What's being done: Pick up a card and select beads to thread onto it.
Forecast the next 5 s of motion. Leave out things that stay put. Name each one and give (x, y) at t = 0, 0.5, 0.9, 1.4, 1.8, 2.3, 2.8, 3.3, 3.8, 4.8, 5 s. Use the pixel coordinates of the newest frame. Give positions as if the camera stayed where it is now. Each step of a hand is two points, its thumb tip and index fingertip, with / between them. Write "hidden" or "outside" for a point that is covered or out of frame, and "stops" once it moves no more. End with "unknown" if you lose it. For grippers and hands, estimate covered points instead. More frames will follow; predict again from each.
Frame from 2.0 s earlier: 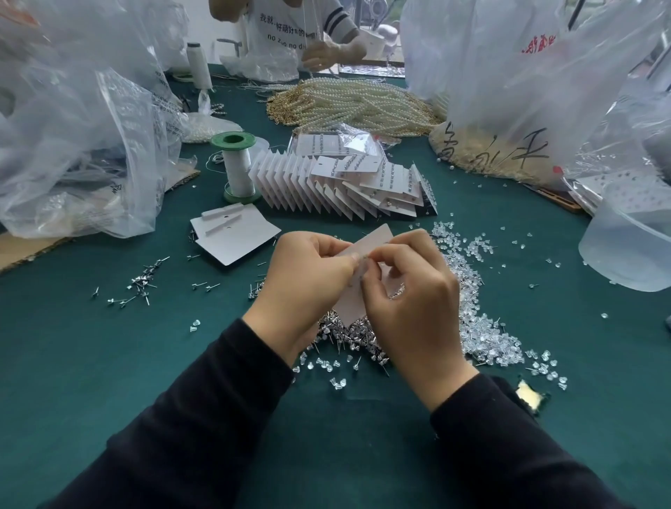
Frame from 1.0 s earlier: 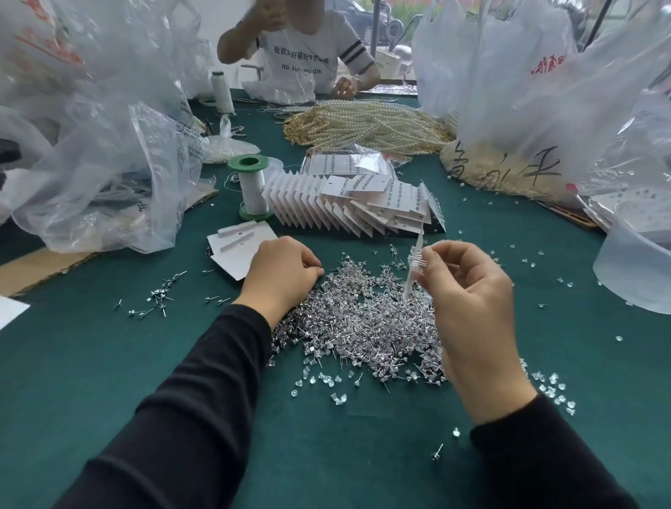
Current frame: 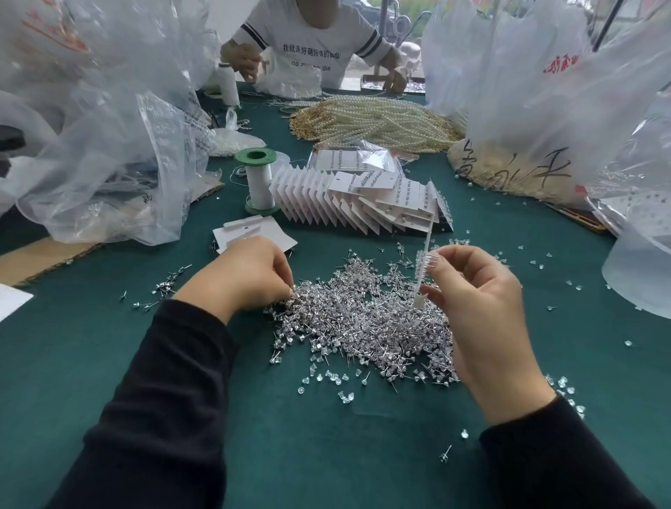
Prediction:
white earring card with studs: (425, 262) (420, 263) (422, 264) (430, 268) (423, 273) (419, 275) (419, 276) (419, 276) (409, 286) (391, 285) (396, 285)
left hand: (287, 287)/(297, 287) (311, 300)/(311, 291) (307, 278)/(312, 285) (329, 267)/(325, 275) (345, 248)/(331, 272) (293, 283)/(312, 286) (318, 315)/(314, 308) (322, 285)/(319, 289) (390, 253)/(392, 250) (372, 265)/(381, 269) (384, 267)/(390, 272)
right hand: (425, 252)/(426, 258) (421, 255)/(420, 261) (423, 256)/(423, 260) (416, 280)/(401, 251) (414, 274)/(385, 250) (407, 287)/(386, 256) (411, 282)/(386, 255) (407, 285)/(385, 255) (391, 275)/(370, 253) (390, 273)/(393, 260) (396, 275)/(395, 271)

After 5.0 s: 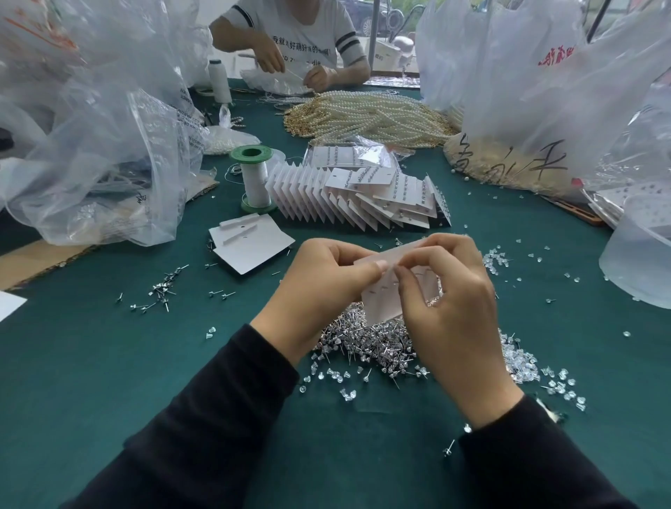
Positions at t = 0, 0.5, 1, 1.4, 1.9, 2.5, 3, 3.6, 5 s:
white earring card with studs: (396, 281) (358, 269) (356, 269) (370, 290) (374, 296) stops
left hand: (383, 264)/(390, 268) (344, 247)/(340, 270) (340, 249)/(338, 264) (360, 267)/(357, 284) (371, 271)/(368, 285) stops
right hand: (396, 271)/(395, 267) (348, 358)/(348, 361) (351, 350)/(343, 356) (397, 269)/(399, 254) (378, 278)/(376, 274) stops

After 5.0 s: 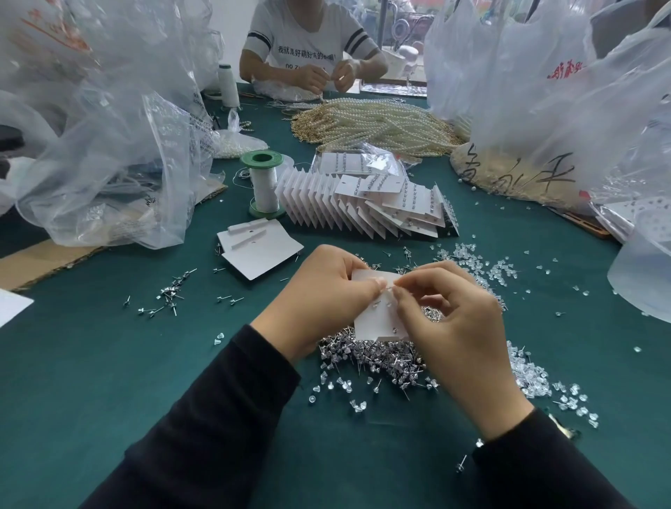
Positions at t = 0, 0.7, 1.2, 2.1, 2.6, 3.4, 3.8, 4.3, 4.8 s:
white earring card with studs: (383, 305) (382, 287) (409, 287) (390, 299) (391, 299) (353, 269) (360, 281) (374, 300) (379, 300)
left hand: (379, 280)/(376, 295) (365, 236)/(367, 289) (291, 308)/(292, 301) (373, 285)/(379, 290) (382, 278)/(388, 290) (327, 263)/(328, 262) (332, 271)/(331, 271) (361, 280)/(367, 283) (371, 277)/(380, 281)
right hand: (391, 289)/(390, 287) (400, 281)/(397, 281) (411, 274)/(412, 271) (397, 287)/(400, 283) (403, 288)/(409, 285) (331, 372)/(325, 373) (364, 346)/(358, 347) (384, 293)/(389, 292) (382, 290)/(384, 290)

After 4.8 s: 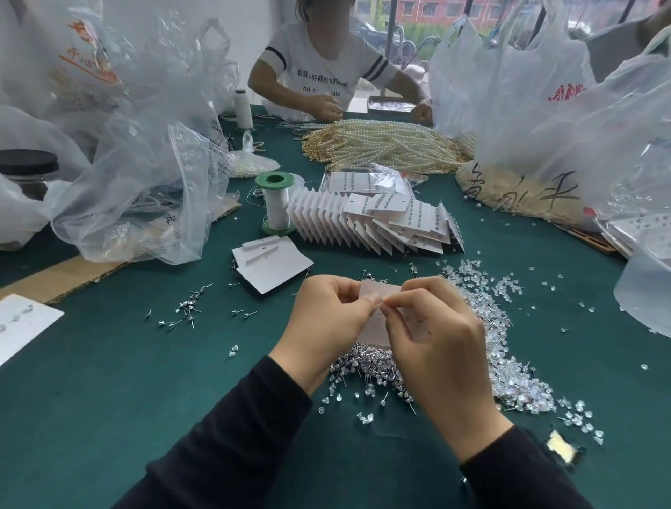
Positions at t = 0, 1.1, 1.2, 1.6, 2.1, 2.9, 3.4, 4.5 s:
white earring card with studs: (386, 315) (391, 311) (389, 312) (387, 317) (416, 299) (416, 307) (405, 310) (421, 314)
left hand: (378, 293)/(386, 297) (381, 289)/(389, 297) (381, 289)/(388, 298) (379, 294)/(388, 302) (285, 268)/(293, 266) (321, 279)/(315, 287) (304, 264)/(308, 251) (397, 277)/(396, 276)
right hand: (388, 306)/(390, 306) (394, 299)/(395, 298) (395, 301)/(395, 300) (390, 305)/(390, 306) (434, 282)/(430, 278) (429, 283)/(428, 280) (416, 288)/(418, 289) (403, 312)/(389, 289)

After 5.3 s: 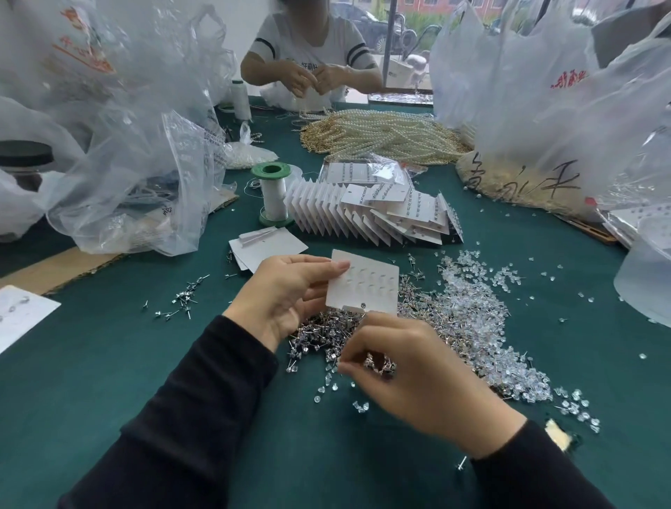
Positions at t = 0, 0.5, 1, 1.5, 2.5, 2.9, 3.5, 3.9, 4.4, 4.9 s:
white earring card with studs: (363, 283) (366, 282) (378, 295) (390, 314) (389, 321) (394, 321) (389, 321) (389, 319) (438, 293) (427, 301)
left hand: (354, 269)/(343, 265) (349, 259)/(344, 266) (358, 275)/(355, 280) (381, 281)/(377, 298) (383, 286)/(381, 305) (388, 286)/(388, 303) (394, 279)/(390, 302) (391, 279)/(387, 304) (409, 291)/(415, 283) (408, 285)/(412, 301)
right hand: (336, 364)/(339, 361) (342, 378)/(334, 382) (369, 330)/(361, 329) (394, 290)/(390, 285) (379, 296)/(377, 296) (384, 297)/(383, 294) (390, 300)/(391, 303) (390, 300)/(387, 304) (449, 277)/(422, 261) (457, 303)/(443, 279)

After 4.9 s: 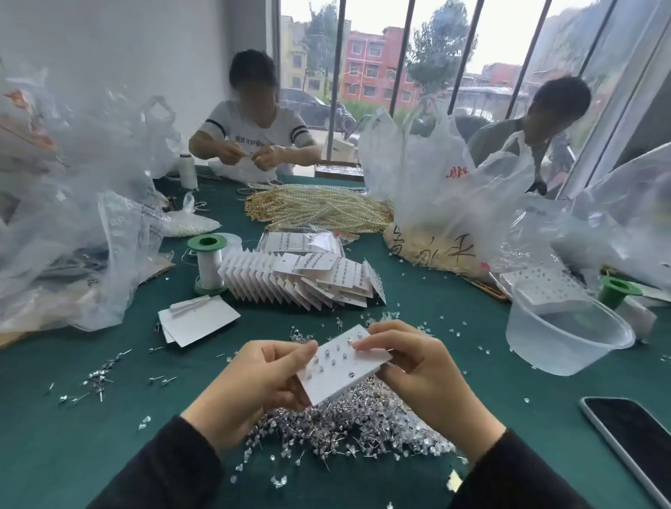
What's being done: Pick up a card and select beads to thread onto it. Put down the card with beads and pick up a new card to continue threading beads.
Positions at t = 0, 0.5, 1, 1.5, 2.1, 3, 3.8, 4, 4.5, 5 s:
white earring card with studs: (341, 364) (365, 340) (275, 257) hidden hidden hidden hidden hidden hidden hidden
blank white earring card: (202, 321) (202, 321) (202, 321) (202, 321) (219, 318) (381, 333) (403, 363) (401, 370) (401, 380) (402, 384)
left hand: (320, 350)/(329, 364) (355, 350)/(342, 371) (280, 261)/(283, 260) (237, 289)/(231, 291) (217, 321)/(220, 319) (364, 321)/(357, 325) (360, 371)/(358, 372) (349, 354)/(352, 362) (360, 368)/(363, 360) (366, 365)/(367, 364)
right hand: (369, 363)/(351, 343) (387, 352)/(382, 326) (371, 369)/(357, 351) (369, 368)/(359, 365) (373, 374)/(359, 369) (402, 336)/(389, 316) (401, 348)/(400, 333) (398, 351)/(395, 337) (395, 357)/(391, 341) (395, 359)/(390, 345)

